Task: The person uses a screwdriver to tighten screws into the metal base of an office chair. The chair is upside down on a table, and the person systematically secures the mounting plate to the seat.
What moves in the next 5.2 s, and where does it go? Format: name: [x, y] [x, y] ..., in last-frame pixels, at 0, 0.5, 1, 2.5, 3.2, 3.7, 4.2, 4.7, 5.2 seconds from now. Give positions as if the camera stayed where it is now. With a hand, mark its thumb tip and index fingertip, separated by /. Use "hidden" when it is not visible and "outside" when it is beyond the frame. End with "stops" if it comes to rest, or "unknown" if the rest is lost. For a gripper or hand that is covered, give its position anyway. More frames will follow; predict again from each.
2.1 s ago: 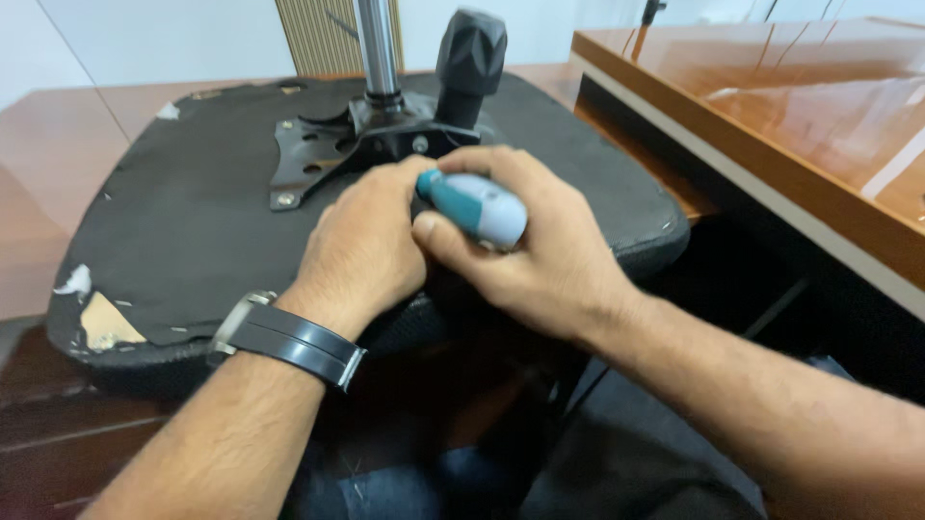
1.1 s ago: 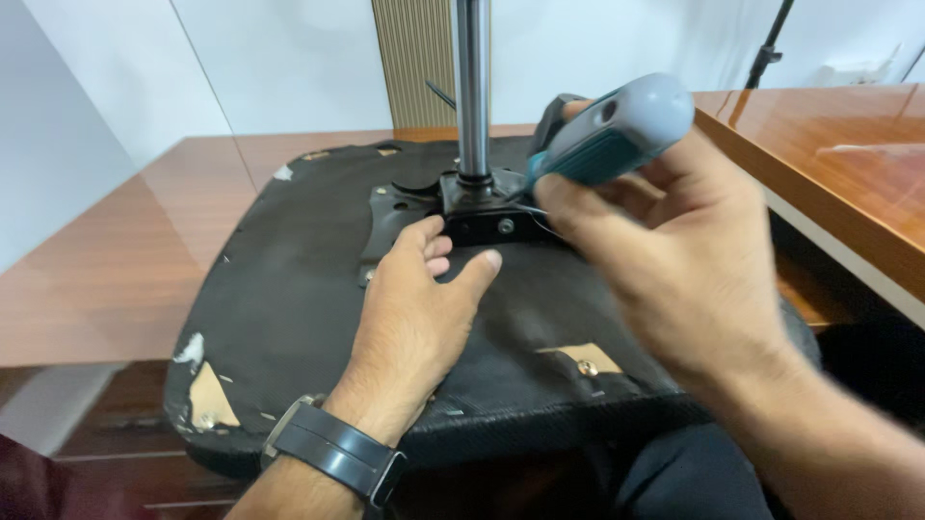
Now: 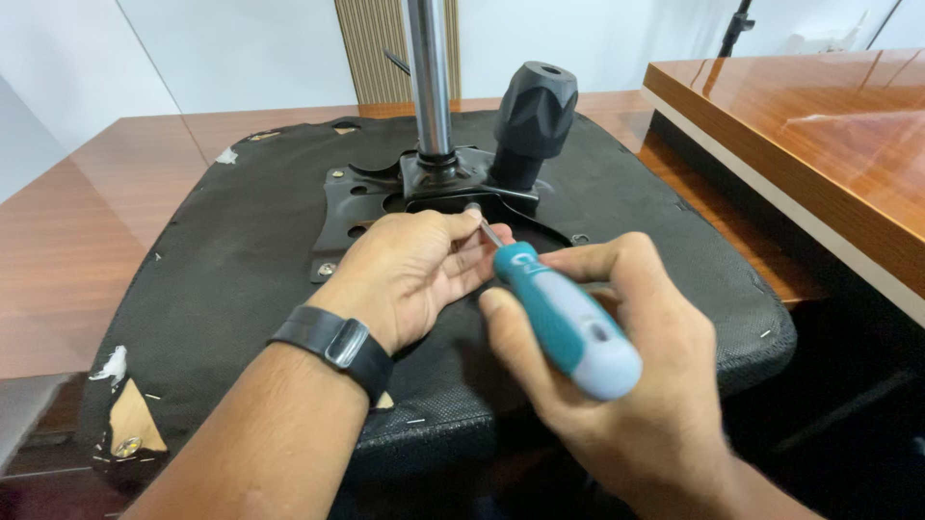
teal and gray screwdriver: [538, 292] [557, 279] [516, 319] [535, 312] [550, 346] [551, 344] [560, 332] [571, 322] [600, 280]
left hand: [467, 216]/[479, 222] [479, 209]/[486, 214] [483, 209]/[485, 216] [487, 211]/[498, 228] [490, 211]/[499, 229] [496, 216]/[502, 232] [493, 213]/[498, 232] [489, 208]/[495, 224] [470, 176]/[485, 212]
right hand: [490, 303]/[549, 265] [582, 290]/[583, 363] [514, 268]/[495, 310] [526, 261]/[508, 304] [503, 268]/[522, 324] [502, 272]/[517, 313] [540, 264]/[518, 306] [535, 269]/[548, 333] [556, 213]/[536, 287]

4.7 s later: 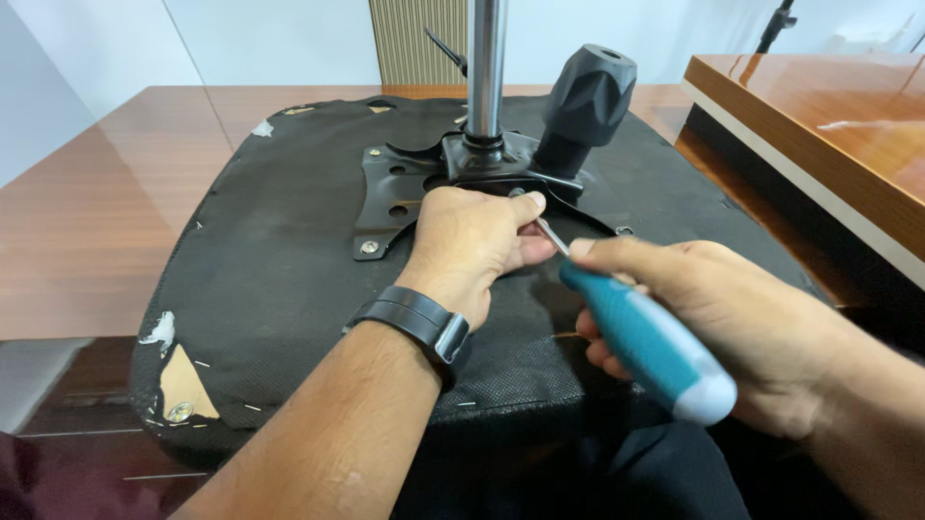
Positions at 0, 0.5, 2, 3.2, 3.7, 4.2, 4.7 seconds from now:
teal and gray screwdriver: [619, 312] [660, 269] [630, 319] [600, 289] [626, 289] [605, 300] [606, 307]
left hand: [538, 191]/[540, 209] [524, 156]/[533, 195] [651, 197]/[625, 205] [559, 227]/[548, 220] [550, 221]/[537, 203] [538, 219]/[544, 205] [544, 230]/[543, 209]
right hand: [585, 256]/[591, 322] [618, 198]/[590, 273] [588, 240]/[576, 299] [601, 220]/[568, 281] [611, 236]/[597, 300] [588, 238]/[565, 295] [593, 246]/[565, 313]

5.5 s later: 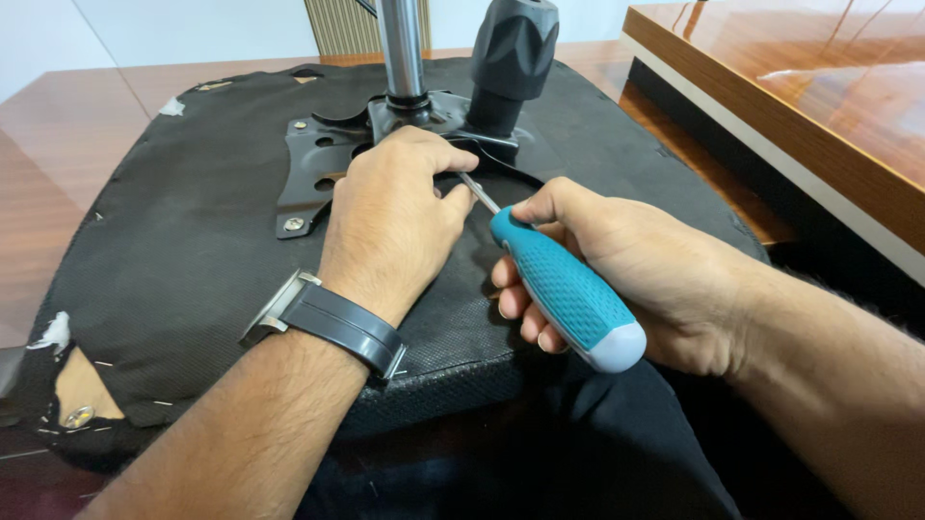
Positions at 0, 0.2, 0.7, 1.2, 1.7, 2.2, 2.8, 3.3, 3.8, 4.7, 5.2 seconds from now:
teal and gray screwdriver: [542, 266] [539, 263] [543, 273] [530, 271] [523, 259] [544, 253] [544, 257] [552, 259] [555, 263] [563, 270] [560, 247]
left hand: [470, 185]/[471, 162] [494, 200]/[469, 165] [484, 193]/[470, 162] [483, 190]/[469, 160] [479, 192]/[473, 157] [482, 194]/[473, 161] [479, 194]/[476, 159] [474, 195]/[479, 166] [474, 191]/[479, 159] stops
right hand: [522, 207]/[504, 281] [519, 206]/[507, 278] [507, 204]/[515, 279] [503, 207]/[505, 273] [490, 196]/[508, 267] [533, 206]/[517, 262] [492, 197]/[493, 242] [490, 185]/[492, 228] [490, 199]/[491, 225] [500, 213]/[522, 256] [523, 189]/[541, 270]

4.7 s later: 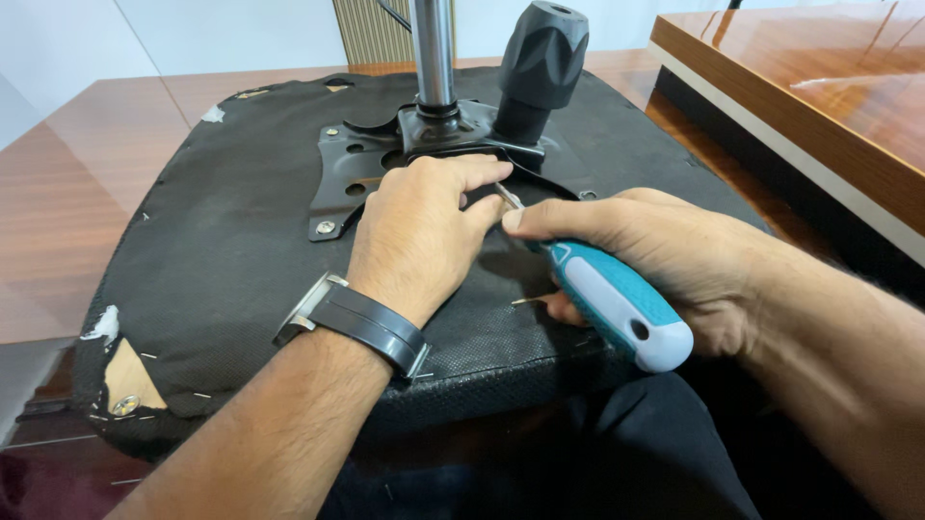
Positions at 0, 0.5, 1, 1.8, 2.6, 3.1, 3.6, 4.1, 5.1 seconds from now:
teal and gray screwdriver: [590, 280] [587, 258] [569, 265] [551, 266] [533, 130] [677, 96] [712, 85] [713, 88] [707, 150]
left hand: [505, 201]/[508, 171] [505, 197]/[503, 170] [515, 210]/[496, 173] [504, 211]/[496, 167] [482, 191]/[479, 168] [597, 272]/[589, 260] [616, 283]/[588, 274] [615, 284]/[591, 268] [623, 322]/[604, 288]
right hand: [528, 224]/[548, 266] [552, 201]/[567, 281] [547, 203]/[511, 275] [540, 203]/[527, 222] [754, 113]/[524, 151] [633, 162]/[621, 173] [673, 149]/[653, 172] [672, 153]/[657, 175] [666, 234]/[648, 221]

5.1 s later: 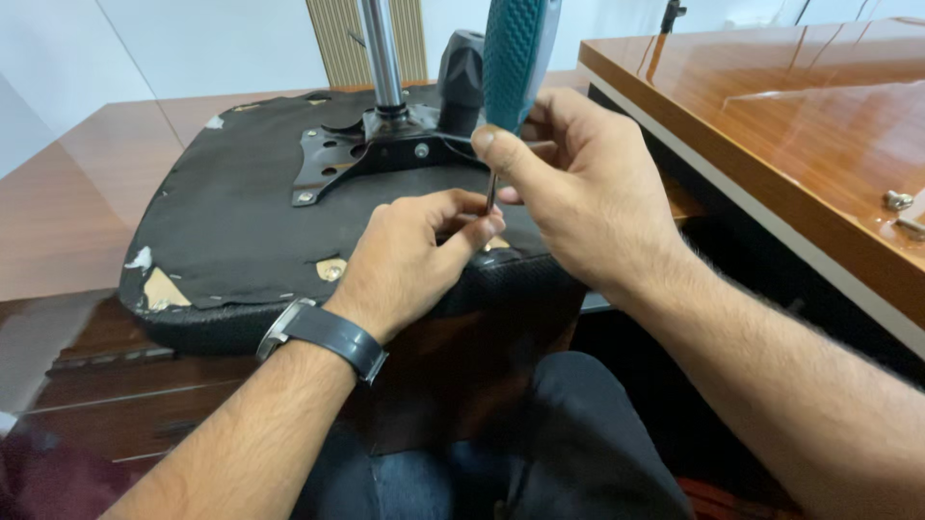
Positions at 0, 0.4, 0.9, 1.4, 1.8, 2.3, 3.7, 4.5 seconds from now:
teal and gray screwdriver: [509, 94] [511, 90] [462, 77] [509, 73] [507, 80] [469, 85] [501, 93] [496, 99]
right hand: [488, 143]/[494, 147] [483, 137]/[501, 134] [464, 142]/[447, 124] [474, 118]/[484, 124] [488, 108]/[484, 121] [472, 108]/[476, 103] [471, 142]/[487, 104] [483, 136]/[495, 117]

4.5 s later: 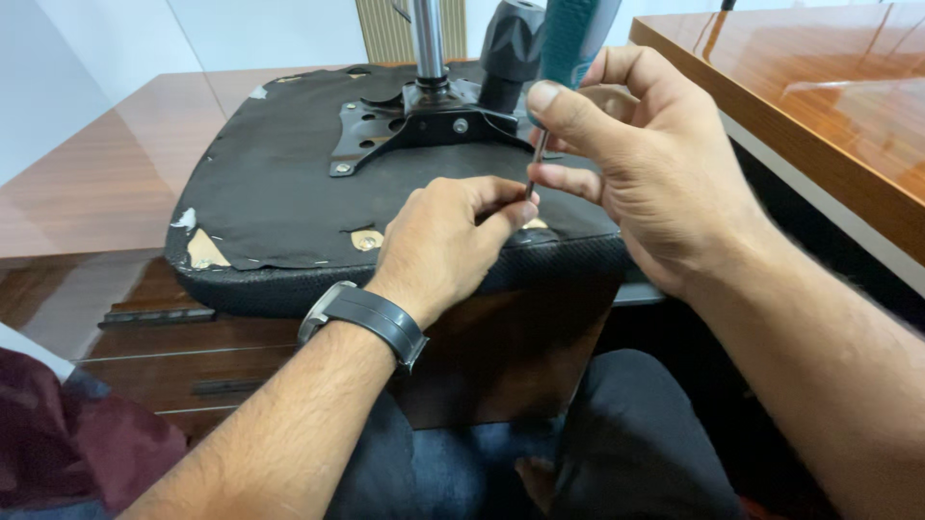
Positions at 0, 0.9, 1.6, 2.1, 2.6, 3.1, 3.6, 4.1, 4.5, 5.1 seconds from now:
teal and gray screwdriver: [564, 61] [558, 67] [576, 66] [558, 42] [540, 47] [555, 52] [568, 47] [564, 49] [565, 56] [576, 62]
right hand: [546, 100]/[558, 82] [554, 104]/[553, 73] [546, 108]/[567, 84] [538, 103]/[562, 96] [547, 102]/[562, 98] [541, 98]/[528, 102] [559, 90]/[536, 92] [556, 90]/[538, 96] [539, 107]/[550, 95] [541, 110]/[566, 93]

